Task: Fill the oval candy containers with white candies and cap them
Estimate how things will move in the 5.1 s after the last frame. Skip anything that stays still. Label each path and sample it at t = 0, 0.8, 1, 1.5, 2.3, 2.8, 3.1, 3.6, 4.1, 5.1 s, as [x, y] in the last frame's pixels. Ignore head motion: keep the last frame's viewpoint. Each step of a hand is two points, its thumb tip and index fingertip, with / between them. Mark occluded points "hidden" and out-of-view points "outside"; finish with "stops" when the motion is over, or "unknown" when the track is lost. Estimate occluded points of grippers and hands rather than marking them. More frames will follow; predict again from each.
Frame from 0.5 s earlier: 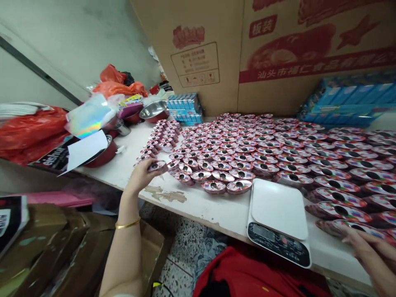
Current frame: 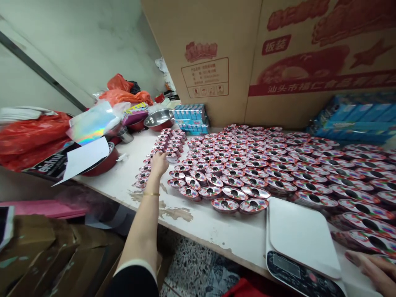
oval red candy container: [171, 158] [181, 149] stops
oval red candy container: hidden [295, 213] [306, 219] [306, 220] [306, 220] [306, 220] [306, 220] [306, 220] [312, 220] [340, 234]
handful of white candies: hidden hidden hidden hidden outside [324, 217] [313, 216] [358, 222] [335, 222] hidden
left hand: [166, 162]/[169, 156] [297, 218]/[302, 209] [311, 228]/[322, 204] [260, 218]/[261, 210] [283, 227]/[285, 220] [288, 238]/[292, 232] [286, 237]/[290, 232] [282, 220]/[283, 215] [302, 239]/[310, 223] [282, 191]/[289, 194]

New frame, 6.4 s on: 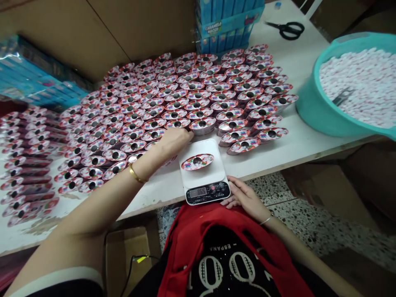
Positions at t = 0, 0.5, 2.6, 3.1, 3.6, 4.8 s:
oval red candy container: [197, 162] [197, 162] [52, 150] hidden hidden [49, 150]
left hand: [185, 137]/[187, 139] [189, 140]/[190, 143] [48, 160]/[50, 151] [9, 152]/[3, 157] [194, 158]/[194, 146] [167, 190]/[168, 184]

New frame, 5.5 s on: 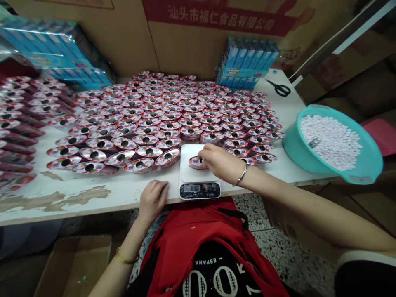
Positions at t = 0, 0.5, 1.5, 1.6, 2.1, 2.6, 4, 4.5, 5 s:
oval red candy container: [202, 162] [202, 162] [202, 162] [202, 162] [202, 162] [202, 162] [116, 176] [115, 171] [115, 171]
oval red candy container: hidden hidden hidden hidden hidden hidden outside outside [190, 159]
handful of white candies: [200, 157] [204, 153] [221, 150] [224, 152] [208, 156] [234, 177] [233, 191] [231, 190] [228, 189]
left hand: [167, 188]/[169, 184] [168, 188]/[169, 184] [168, 187]/[169, 183] [168, 187]/[170, 183] [169, 186]/[170, 183] [169, 187]/[170, 183] [111, 183]/[107, 169] outside [186, 167]/[188, 154]
right hand: [206, 159]/[199, 161] [205, 154]/[200, 157] [222, 149]/[220, 144] [224, 153]/[223, 146] [207, 150]/[207, 156] [234, 173]/[231, 167] [230, 188]/[230, 180] unknown

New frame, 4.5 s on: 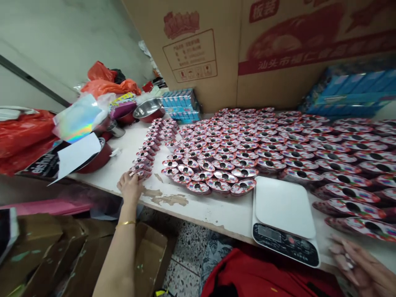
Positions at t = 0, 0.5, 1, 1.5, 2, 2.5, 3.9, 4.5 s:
oval red candy container: [137, 173] [288, 198] [294, 198] stops
handful of white candies: [351, 265] [347, 261] [377, 279] [329, 206] [315, 190] hidden hidden hidden
handful of white candies: hidden hidden hidden hidden hidden hidden [297, 193] [336, 201]
left hand: [143, 178]/[140, 177] [276, 203]/[282, 190] [263, 211]/[264, 200] [232, 211]/[231, 205] stops

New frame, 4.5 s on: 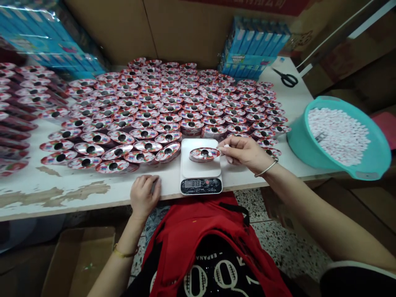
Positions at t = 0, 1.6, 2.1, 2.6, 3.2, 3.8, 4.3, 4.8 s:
oval red candy container: [205, 153] outside [47, 100] hidden hidden hidden hidden hidden
handful of white candies: [223, 148] hidden hidden [224, 174] [237, 178] [207, 149] [203, 147] [224, 148]
left hand: [159, 181]/[159, 177] [20, 90]/outside [48, 105]/[53, 98] [15, 84]/[5, 91] [203, 157]/[207, 142] [158, 182]/[157, 176] stops

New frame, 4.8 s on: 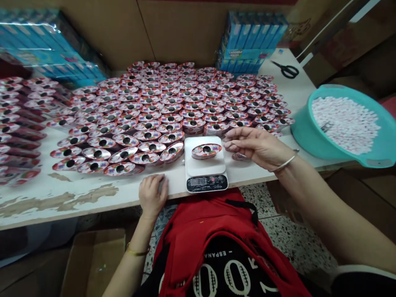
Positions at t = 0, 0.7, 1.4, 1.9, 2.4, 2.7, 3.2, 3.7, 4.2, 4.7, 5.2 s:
handful of white candies: [227, 143] [214, 147] hidden hidden hidden hidden hidden hidden hidden hidden hidden
handful of white candies: hidden hidden hidden hidden [330, 117] [228, 138] [205, 145] [223, 143] [208, 141] hidden hidden
left hand: [166, 181]/[164, 176] [164, 172]/[162, 170] [208, 152]/[205, 150] [165, 184]/[164, 183] stops
right hand: [229, 140]/[229, 135] [215, 149]/[216, 151] [258, 153]/[253, 154] [306, 126]/[307, 130] [327, 110]/[334, 113] [225, 139]/[224, 142] [208, 145]/[204, 148] [222, 139]/[220, 139] [209, 143]/[202, 141] [227, 164]/[215, 148] [215, 162]/[206, 144]

